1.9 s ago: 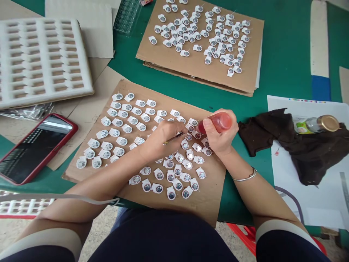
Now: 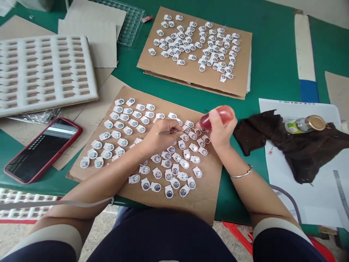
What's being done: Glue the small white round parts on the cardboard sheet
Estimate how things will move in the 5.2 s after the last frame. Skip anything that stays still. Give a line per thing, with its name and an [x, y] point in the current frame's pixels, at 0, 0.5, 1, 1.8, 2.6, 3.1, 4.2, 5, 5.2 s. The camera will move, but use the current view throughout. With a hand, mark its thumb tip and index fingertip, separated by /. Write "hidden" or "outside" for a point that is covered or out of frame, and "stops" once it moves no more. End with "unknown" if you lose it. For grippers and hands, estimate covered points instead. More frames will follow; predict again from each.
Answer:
red glue squeeze bottle: [216, 118] [233, 97] [225, 102] [208, 111] stops
thin metal pick tool: [167, 132] [177, 129] [182, 135] [189, 150] [189, 150] [189, 149] [189, 149] [185, 143] [182, 135]
left hand: [180, 133]/[183, 133] [186, 128]/[189, 127] [186, 131]/[190, 133] [187, 138]/[189, 142] [187, 138]/[190, 142] [187, 138]/[189, 142] [186, 138]/[189, 141] [185, 137]/[188, 138] [186, 132]/[188, 135]
right hand: [212, 111]/[215, 114] [236, 86]/[231, 94] [221, 94]/[220, 96] [196, 109]/[205, 108] [196, 108]/[205, 107] [197, 108]/[206, 106] [199, 106]/[208, 106] [198, 110]/[208, 107] [195, 112]/[205, 108]

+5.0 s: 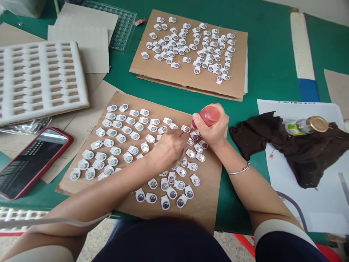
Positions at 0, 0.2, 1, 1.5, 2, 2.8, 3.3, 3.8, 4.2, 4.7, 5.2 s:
red glue squeeze bottle: [208, 116] [205, 117] [216, 129] [214, 128] [213, 129] [212, 131] [212, 130] [210, 130] [212, 129] [223, 129] [221, 121]
thin metal pick tool: [182, 151] [178, 142] [174, 138] [174, 138] [174, 138] [173, 136] [172, 135] [172, 134] [172, 133] [156, 145] [154, 151]
left hand: [181, 144]/[184, 145] [182, 139]/[184, 142] [182, 136]/[185, 137] [182, 136]/[185, 138] [181, 135]/[184, 137] [181, 135]/[184, 137] [181, 134]/[184, 136] [181, 134]/[184, 135] [182, 134]/[183, 135] [167, 142]/[169, 144] [163, 148]/[165, 148]
right hand: [193, 116]/[204, 113] [190, 118]/[200, 113] [204, 126]/[213, 121] [202, 126]/[211, 122] [200, 128]/[210, 123] [199, 130]/[208, 123] [199, 129]/[208, 123] [197, 129]/[206, 124] [202, 127]/[209, 122] [225, 124]/[225, 119] [225, 112]/[222, 110]

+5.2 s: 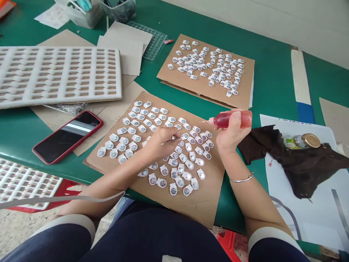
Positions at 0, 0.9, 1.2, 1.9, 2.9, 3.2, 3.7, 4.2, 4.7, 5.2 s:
red glue squeeze bottle: [231, 120] [224, 123] [223, 123] [205, 127] [202, 129] [202, 129] [202, 129] [202, 128] [205, 126] [206, 128]
thin metal pick tool: [171, 140] [171, 144] [172, 143] [182, 158] [182, 157] [182, 157] [182, 157] [182, 157] [181, 158] [177, 155]
left hand: [178, 139]/[180, 139] [179, 140]/[182, 140] [179, 140]/[182, 140] [182, 148]/[184, 150] [182, 148]/[184, 151] [181, 148]/[184, 151] [181, 148]/[184, 150] [181, 147]/[184, 149] [181, 148]/[184, 149] [180, 147]/[183, 146]
right hand: [235, 113]/[232, 112] [224, 118]/[224, 117] [222, 118]/[221, 118] [195, 126]/[203, 121] [192, 128]/[199, 124] [192, 128]/[198, 125] [192, 127]/[198, 124] [193, 127]/[200, 123] [195, 125]/[203, 122] [195, 127]/[203, 124]

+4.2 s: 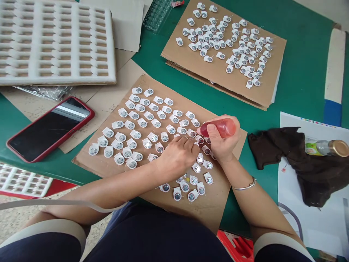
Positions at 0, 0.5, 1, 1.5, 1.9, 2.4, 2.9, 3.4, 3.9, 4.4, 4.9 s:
red glue squeeze bottle: [218, 129] [221, 127] [223, 129] [222, 133] [226, 136] [224, 134] [223, 136] [222, 136] [221, 136] [220, 136] [219, 136]
thin metal pick tool: [189, 160] [188, 162] [183, 158] [183, 142] [182, 140] [181, 141] [180, 138] [179, 136] [179, 134] [177, 132] [177, 131]
left hand: [189, 150]/[192, 151] [188, 150]/[191, 150] [187, 149]/[191, 147] [189, 140]/[193, 144] [189, 139]/[192, 143] [189, 140]/[192, 143] [189, 138]/[191, 141] [188, 135]/[191, 140] [187, 135]/[189, 140] stops
right hand: [207, 126]/[215, 122] [209, 125]/[219, 122] [209, 128]/[220, 123] [208, 131]/[219, 126] [212, 132]/[223, 127] [210, 131]/[220, 127] [210, 133]/[220, 128] unknown

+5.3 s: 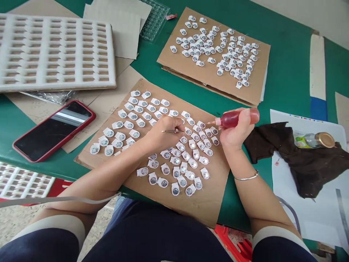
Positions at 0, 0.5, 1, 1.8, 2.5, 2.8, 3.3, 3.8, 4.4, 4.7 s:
red glue squeeze bottle: [238, 118] [240, 106] [234, 104] [229, 105] [213, 111] [212, 111] [212, 111] stops
thin metal pick tool: [172, 131] [172, 124] [176, 125] [179, 128] [189, 144] stops
left hand: [181, 132]/[184, 135] [184, 124]/[187, 125] [189, 123]/[189, 124] [187, 126]/[189, 129] [189, 134]/[190, 138] stops
right hand: [245, 111]/[234, 116] [246, 98]/[240, 98] [239, 95]/[239, 94] [232, 97]/[233, 96] [203, 108]/[211, 105] [201, 109]/[210, 105] [203, 108]/[211, 105] [203, 108]/[211, 105] [204, 107]/[212, 105] [206, 106]/[214, 104]

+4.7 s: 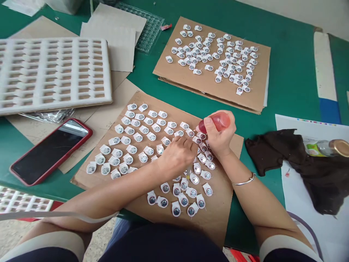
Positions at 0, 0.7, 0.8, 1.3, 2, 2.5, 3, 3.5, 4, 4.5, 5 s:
red glue squeeze bottle: [215, 122] [216, 123] [216, 124] [215, 124] [225, 146] [220, 147] stops
thin metal pick tool: [189, 158] [187, 161] [187, 161] [181, 146] [177, 130] stops
left hand: [188, 149]/[190, 152] [187, 150]/[189, 152] [187, 150]/[189, 152] [186, 143]/[190, 146] [186, 135]/[186, 139] stops
right hand: [205, 120]/[214, 117] [204, 121]/[215, 117] [203, 122]/[214, 118] [200, 124]/[211, 118] [212, 145]/[225, 138] [208, 145]/[218, 138] [207, 144]/[216, 138] stops

